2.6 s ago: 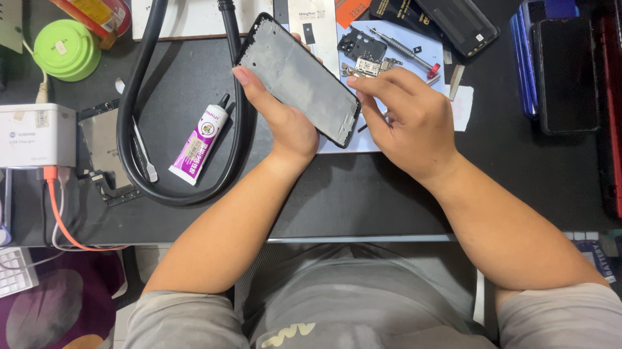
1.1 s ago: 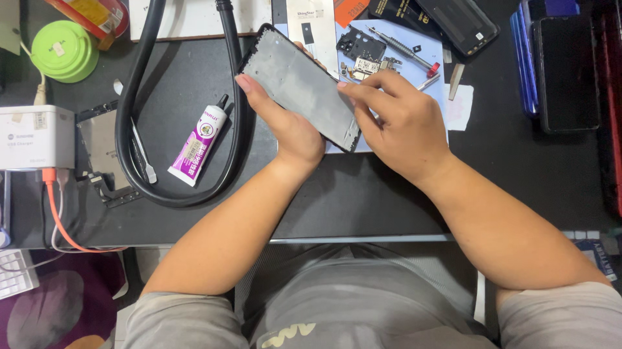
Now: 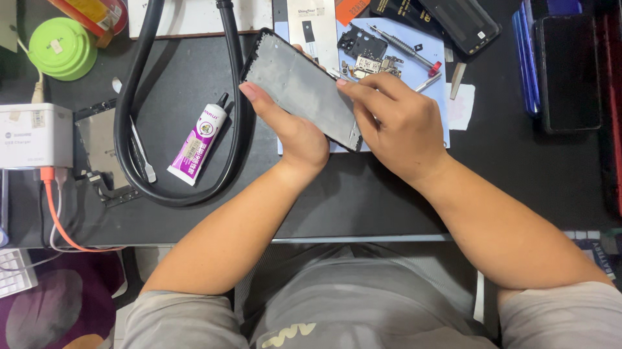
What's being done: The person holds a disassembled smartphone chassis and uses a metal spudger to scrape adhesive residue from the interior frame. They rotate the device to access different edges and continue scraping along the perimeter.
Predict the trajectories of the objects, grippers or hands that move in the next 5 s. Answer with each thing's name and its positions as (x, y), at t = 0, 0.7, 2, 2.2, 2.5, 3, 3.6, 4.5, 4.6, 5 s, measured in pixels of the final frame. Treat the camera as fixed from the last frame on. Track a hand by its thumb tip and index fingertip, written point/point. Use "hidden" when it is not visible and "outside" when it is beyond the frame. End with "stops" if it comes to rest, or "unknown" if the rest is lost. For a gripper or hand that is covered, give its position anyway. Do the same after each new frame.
left hand: (244, 89)/(293, 45) (251, 99)/(292, 59) (246, 95)/(295, 51) (247, 95)/(293, 54) (251, 99)/(291, 60) (253, 103)/(297, 64) (254, 105)/(292, 65) (251, 104)/(283, 65) (251, 103)/(287, 64) (253, 102)/(293, 63)

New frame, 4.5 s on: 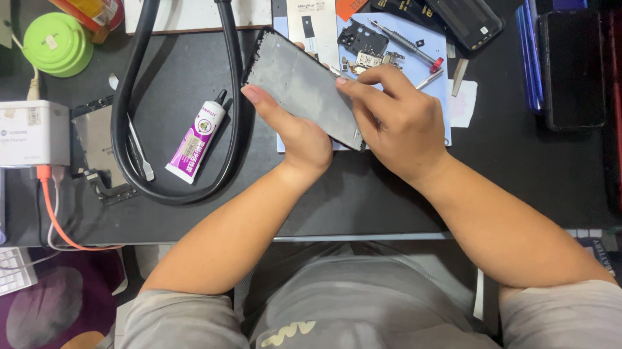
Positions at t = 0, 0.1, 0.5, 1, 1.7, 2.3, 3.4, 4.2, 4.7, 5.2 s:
smartphone chassis: (304, 89) (305, 90) (306, 91) (309, 92) (317, 83) (329, 87) (329, 90) (329, 132) (354, 137) (358, 138)
metal tweezers (scraping tool): (369, 97) (370, 97) (369, 98) (369, 98) (397, 81) (400, 80) (405, 144) hidden hidden (418, 117)
silver craft knife: (424, 83) (424, 83) (424, 83) (424, 83) (424, 83) (424, 83) (424, 83) (402, 88) (409, 76) (418, 77)
left hand: (248, 98)/(281, 58) (248, 97)/(285, 57) (250, 96)/(291, 56) (257, 101)/(291, 63) (252, 79)/(319, 49) (271, 67)/(345, 52) (280, 76)/(270, 50) (325, 153)/(337, 129) (346, 160)/(360, 130) (352, 161)/(364, 131)
right hand: (354, 97)/(342, 82) (354, 97)/(342, 83) (355, 96)/(341, 84) (355, 95)/(343, 83) (360, 81)/(391, 42) (364, 77)/(392, 43) (388, 121)/(387, 111) (406, 110)/(403, 92) (427, 93)/(422, 75) (389, 128)/(375, 111)

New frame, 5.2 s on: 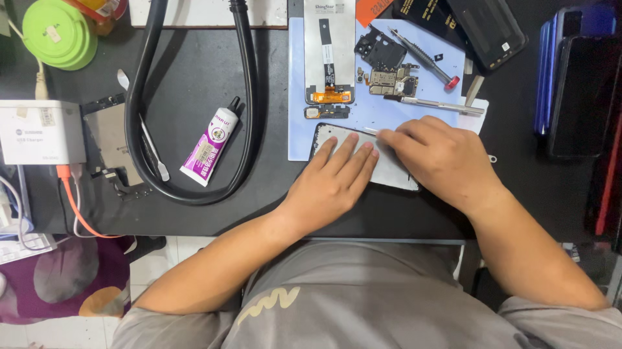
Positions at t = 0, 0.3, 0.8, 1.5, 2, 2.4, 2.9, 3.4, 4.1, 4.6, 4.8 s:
right hand: (396, 150)/(385, 134) (399, 149)/(385, 137) (402, 153)/(386, 142) (396, 153)/(386, 141) (388, 155)/(371, 140) (388, 154)/(373, 141) (393, 154)/(383, 145) (389, 152)/(384, 142) (389, 155)/(386, 146) (384, 155)/(376, 146) (387, 151)/(392, 148)

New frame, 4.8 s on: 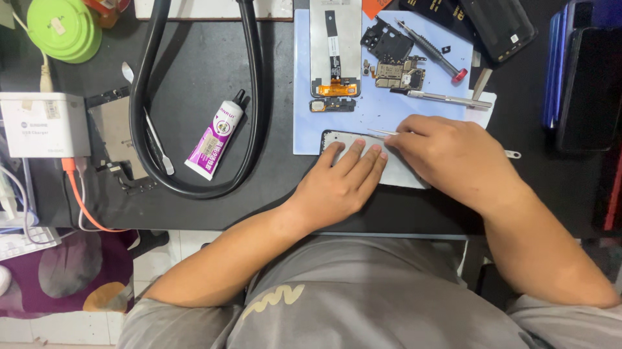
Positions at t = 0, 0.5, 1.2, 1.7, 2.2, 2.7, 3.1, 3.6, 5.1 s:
metal tweezers (scraping tool): (442, 142) (439, 143) (427, 141) (423, 143) (416, 139) (416, 138) (415, 135) (400, 125) (424, 149)
right hand: (395, 148)/(400, 144) (393, 148)/(389, 140) (386, 151)/(376, 139) (382, 153)/(376, 141) (383, 153)/(370, 138) (377, 147)/(372, 140) (377, 147)/(367, 138) (382, 142)/(377, 117) (402, 195)/(417, 127)

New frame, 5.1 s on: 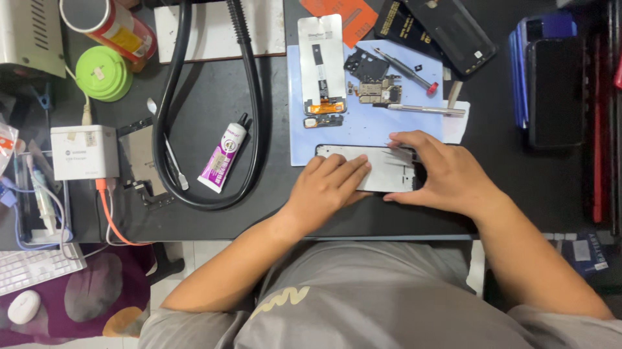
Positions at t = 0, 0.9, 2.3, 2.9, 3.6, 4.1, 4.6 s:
smartphone chassis: (366, 169) (367, 168) (363, 164) (362, 161) (364, 159) (357, 76) (359, 95)
metal tweezers (scraping tool): (404, 156) (408, 155) (406, 152) (405, 150) (409, 149) (446, 65) (429, 35)
left hand: (366, 193)/(368, 162) (326, 155)/(335, 140) (308, 141)/(304, 133) (305, 154)/(305, 146) (340, 188)/(319, 131) (314, 31)/(383, 39) (321, 46)/(387, 51)
right hand: (389, 200)/(395, 137) (389, 200)/(399, 140) (388, 196)/(395, 140) (388, 193)/(393, 137) (393, 190)/(398, 135) (455, 57)/(448, 45) (442, 19)/outside

